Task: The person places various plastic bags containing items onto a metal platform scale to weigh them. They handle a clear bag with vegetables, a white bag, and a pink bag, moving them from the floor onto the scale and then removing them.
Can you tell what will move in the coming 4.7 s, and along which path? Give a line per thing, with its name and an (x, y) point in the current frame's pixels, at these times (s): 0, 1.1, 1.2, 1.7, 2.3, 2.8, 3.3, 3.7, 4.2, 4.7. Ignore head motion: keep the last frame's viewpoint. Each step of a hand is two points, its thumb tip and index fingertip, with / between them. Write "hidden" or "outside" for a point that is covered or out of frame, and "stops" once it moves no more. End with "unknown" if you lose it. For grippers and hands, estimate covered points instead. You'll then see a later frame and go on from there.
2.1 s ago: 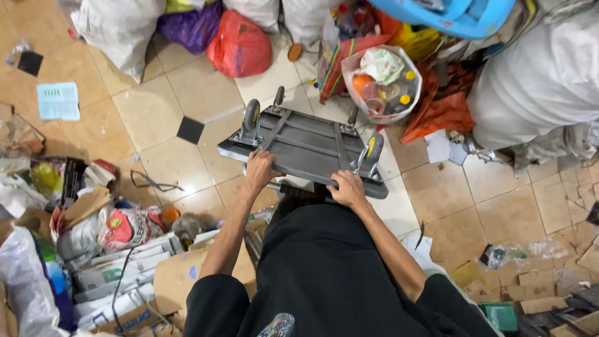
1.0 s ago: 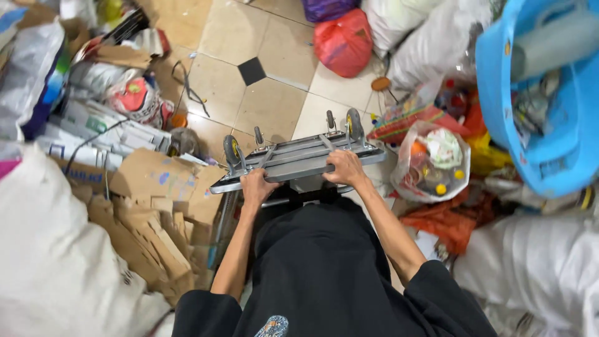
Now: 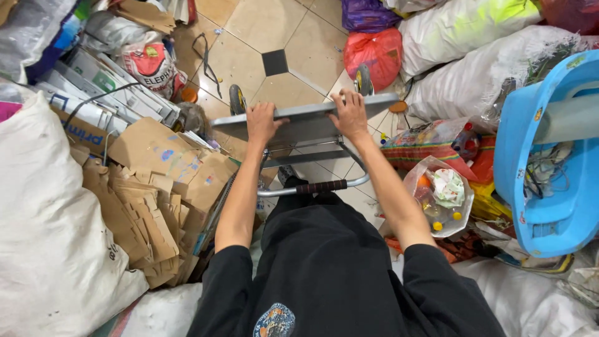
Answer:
folding metal platform trolley: (304, 126) (291, 105) (290, 103) (297, 104) (292, 107) (285, 112) (280, 78) (295, 94) (308, 71) (301, 68)
left hand: (289, 120)/(273, 111) (269, 92)/(250, 76) (270, 92)/(252, 74) (272, 90)/(262, 65) (288, 161)/(277, 145) (295, 240)/(293, 236) (304, 239)/(302, 235) (315, 234)/(312, 230) (350, 216)/(349, 214) (368, 197)/(364, 195)
right hand: (328, 116)/(332, 94) (319, 204)/(321, 198) (321, 203)/(321, 196) (328, 214)/(327, 211) (325, 219)/(323, 215) (326, 234)/(324, 229) (334, 235)/(333, 230) (345, 225)/(345, 220) (383, 206)/(381, 201) (398, 178)/(396, 176)

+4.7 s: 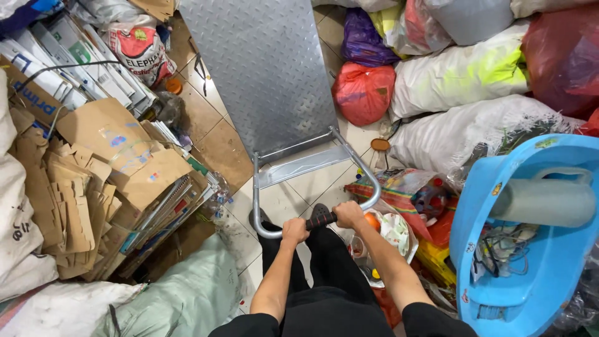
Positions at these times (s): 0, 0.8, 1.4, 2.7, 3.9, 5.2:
folding metal platform trolley: (270, 82) (273, 69) (276, 63) (262, 102) (243, 108) (262, 112)
left hand: (305, 230)/(303, 227) (295, 195)/(291, 191) (284, 178)/(282, 175) (260, 171)/(255, 166) (232, 168)/(231, 163) (257, 184)/(261, 154)
right hand: (339, 218)/(339, 216) (330, 184)/(330, 180) (322, 169)/(322, 165) (297, 162)/(298, 158) (273, 167)/(275, 160) (305, 192)/(315, 170)

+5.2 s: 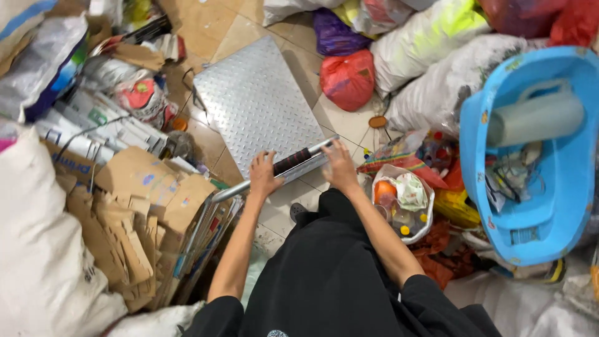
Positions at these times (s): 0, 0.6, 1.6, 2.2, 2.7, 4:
folding metal platform trolley: (260, 117) (265, 75) stops
white plastic bag of bottles and containers: (402, 203) (401, 161) (397, 161) (420, 174) (473, 129) (216, 75)
left hand: (282, 179)/(274, 152) (377, 149)/(383, 135) (376, 127)/(373, 116) (405, 124)/(409, 120) (461, 34)/(469, 41) (157, 78)/(166, 73)
right hand: (324, 168)/(323, 145) (391, 180)/(419, 182) (417, 191)/(421, 192) (456, 230)/(460, 231) (557, 194)/(563, 189) (283, 57)/(280, 53)

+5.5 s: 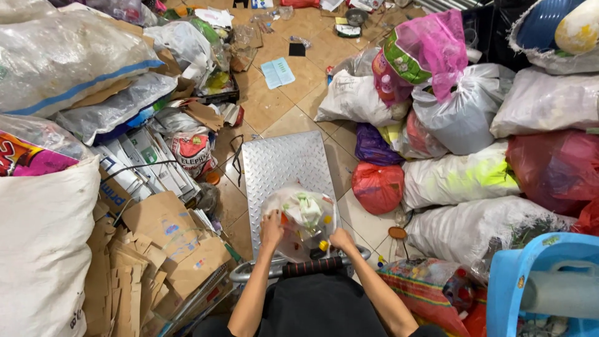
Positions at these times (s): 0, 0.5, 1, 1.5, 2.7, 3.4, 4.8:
folding metal platform trolley: (288, 183) (288, 183) (288, 183) (288, 183) (288, 183) (288, 183) (305, 236)
white plastic bag of bottles and containers: (299, 223) (291, 232) (301, 229) (305, 229) (298, 228) (303, 227) outside
left hand: (283, 224)/(277, 211) (269, 228)/(271, 222) (281, 235)/(284, 229) (272, 243)/(271, 242) (283, 241)/(266, 221) (304, 262)/(294, 243) (313, 325)/(312, 309)
right hand: (332, 238)/(333, 242) (312, 266)/(314, 253) (334, 227)/(341, 220) (346, 228)/(346, 228) (324, 239)/(331, 211) (332, 250)/(332, 225) (355, 317)/(357, 307)

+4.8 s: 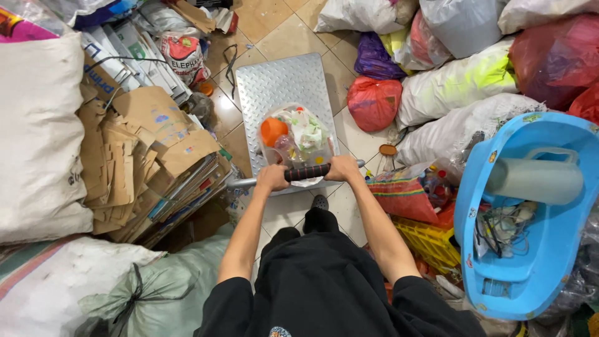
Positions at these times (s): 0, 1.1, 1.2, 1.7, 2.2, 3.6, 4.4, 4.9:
folding metal platform trolley: (287, 112) (298, 198) (301, 207) (307, 250) (305, 302) outside outside outside
white plastic bag of bottles and containers: (296, 140) (296, 140) (296, 140) (296, 140) (296, 140) outside outside outside
left hand: (287, 182)/(288, 171) (287, 271)/(285, 260) (289, 283)/(287, 269) (301, 334)/(298, 321) outside outside outside outside
right hand: (327, 177)/(330, 171) (331, 270)/(334, 261) (333, 278)/(336, 268) (348, 329)/(350, 316) outside outside outside outside

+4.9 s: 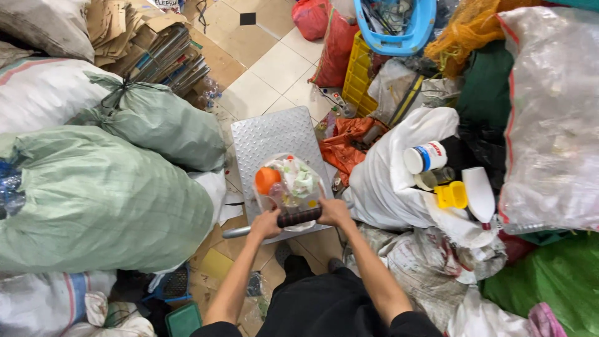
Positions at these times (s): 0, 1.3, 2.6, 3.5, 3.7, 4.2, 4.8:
folding metal platform trolley: (281, 164) (301, 212) (254, 153) (273, 154) (281, 151) (289, 132) (268, 77)
white plastic bag of bottles and containers: (289, 187) (315, 219) (266, 182) (268, 185) (269, 185) (268, 165) (252, 109)
left hand: (282, 229)/(279, 216) (317, 272)/(312, 264) (262, 221)/(257, 212) (250, 226)/(247, 216) (249, 224)/(249, 215) (256, 196)/(254, 189) (236, 128)/(232, 123)
right hand: (319, 218)/(321, 205) (356, 263)/(358, 249) (294, 212)/(299, 202) (283, 225)/(291, 214) (286, 227)/(292, 216) (292, 195)/(295, 184) (267, 133)/(271, 123)

